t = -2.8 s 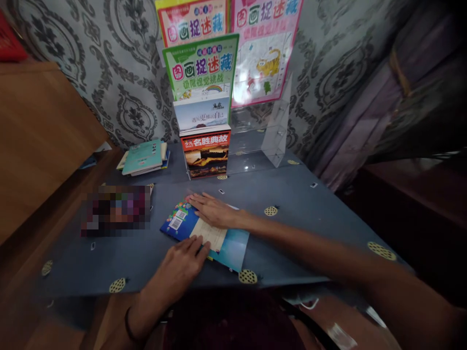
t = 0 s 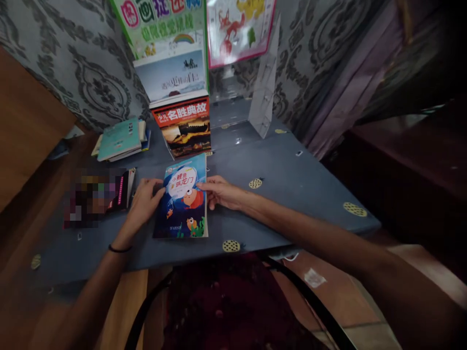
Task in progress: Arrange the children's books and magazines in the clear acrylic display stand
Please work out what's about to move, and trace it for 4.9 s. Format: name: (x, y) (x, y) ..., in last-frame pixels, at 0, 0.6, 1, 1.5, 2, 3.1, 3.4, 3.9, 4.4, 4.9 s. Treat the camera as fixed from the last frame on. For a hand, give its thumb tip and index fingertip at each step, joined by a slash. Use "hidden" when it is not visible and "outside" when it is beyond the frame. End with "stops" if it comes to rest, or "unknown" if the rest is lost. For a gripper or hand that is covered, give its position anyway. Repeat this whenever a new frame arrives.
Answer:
left hand: (165, 187)/(165, 183) (182, 232)/(185, 208) (176, 222)/(180, 221) (188, 229)/(188, 215) (185, 225)/(190, 216) (192, 223)/(191, 215) (185, 219)/(184, 227) (183, 219)/(181, 229) (190, 223)/(190, 216) (182, 219)/(179, 230)
right hand: (191, 185)/(197, 192) (196, 179)/(197, 191) (195, 191)/(200, 189) (195, 192)/(197, 189) (195, 192)/(198, 190) (195, 213)/(186, 194) (199, 217)/(185, 195) (201, 219)/(185, 195) (195, 215)/(186, 196) (198, 218)/(184, 194)

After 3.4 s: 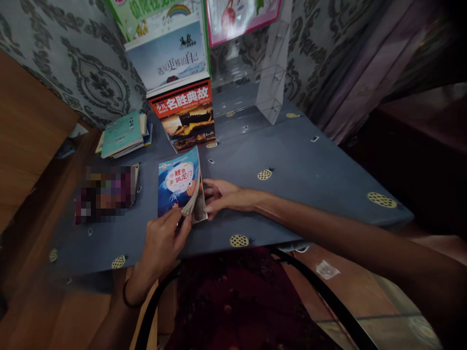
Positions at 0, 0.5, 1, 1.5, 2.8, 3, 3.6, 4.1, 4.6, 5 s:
left hand: (189, 215)/(188, 223) (187, 215)/(186, 226) (195, 219)/(195, 211) (186, 215)/(184, 226) (196, 221)/(192, 213) (192, 215)/(191, 217) (191, 210)/(191, 217) (196, 209)/(194, 217) (201, 214)/(198, 222) (200, 214)/(198, 222)
right hand: (203, 213)/(189, 190) (206, 215)/(188, 190) (199, 211)/(190, 191) (202, 214)/(188, 190) (194, 212)/(189, 193) (194, 212)/(189, 193) (191, 208)/(189, 194) (192, 205)/(189, 195) (192, 201)/(190, 195) (193, 202)/(194, 197)

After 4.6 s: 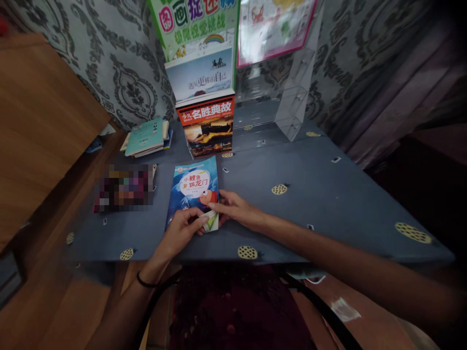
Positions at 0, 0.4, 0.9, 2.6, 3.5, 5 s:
blue children's book with a carp cover: (194, 193) (193, 194) (193, 195) (187, 185) (203, 176) (260, 142)
left hand: (212, 218)/(207, 226) (211, 217)/(208, 226) (210, 221)/(213, 227) (172, 199)/(175, 188) (187, 188)/(187, 185) (228, 154)/(226, 138)
right hand: (205, 205)/(203, 199) (206, 206)/(206, 201) (207, 207)/(207, 201) (235, 194)/(226, 192) (249, 182)/(237, 185) (300, 144)/(290, 148)

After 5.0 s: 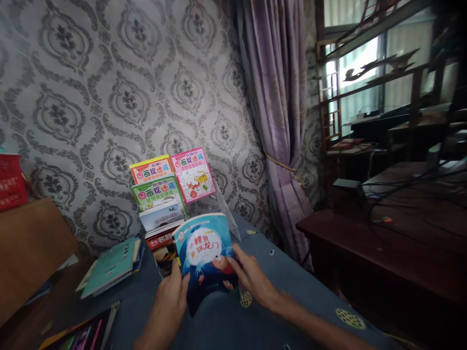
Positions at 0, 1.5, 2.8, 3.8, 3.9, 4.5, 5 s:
blue children's book with a carp cover: (206, 258) (200, 174) (202, 188) stops
left hand: (184, 274)/(184, 257) (185, 181)/(181, 171) (183, 186)/(179, 178) (178, 173)/(180, 171) (178, 173)/(180, 171) (179, 174)/(180, 170) (177, 174)/(178, 174)
right hand: (227, 257)/(226, 259) (209, 175)/(210, 173) (213, 184)/(212, 181) (210, 176)/(208, 172) (211, 177)/(209, 173) (212, 178)/(211, 176) (215, 191)/(210, 179)

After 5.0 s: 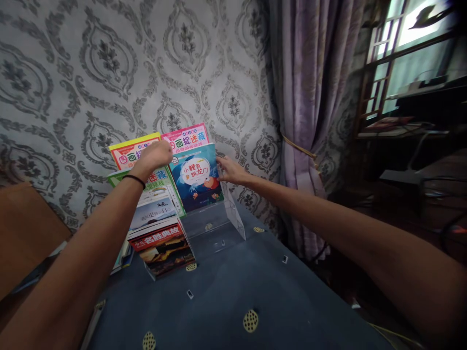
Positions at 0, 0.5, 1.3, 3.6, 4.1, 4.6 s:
left hand: (167, 158)/(170, 159) (167, 161)/(172, 163) (171, 156)/(172, 156) (171, 153)/(173, 159) (162, 170)/(165, 160) (124, 189)/(129, 181)
right hand: (217, 180)/(211, 165) (219, 171)/(216, 166) (220, 168)/(218, 161) (213, 151)/(218, 163) (213, 154)/(215, 162) (227, 162)/(230, 164)

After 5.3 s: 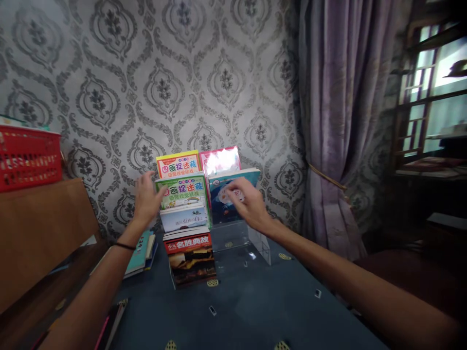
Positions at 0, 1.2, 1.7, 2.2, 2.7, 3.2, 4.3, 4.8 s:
left hand: (165, 185)/(157, 173) (161, 183)/(170, 191) (159, 181)/(170, 191) (157, 184)/(170, 193) (154, 187)/(163, 195) (166, 187)/(167, 193) (162, 182)/(167, 194) (159, 178)/(168, 190)
right hand: (229, 191)/(225, 193) (191, 182)/(191, 180) (193, 182)/(192, 180) (196, 184)/(193, 181) (197, 178)/(199, 179) (198, 175)/(196, 173) (196, 179)/(194, 177) (195, 178)/(192, 177)

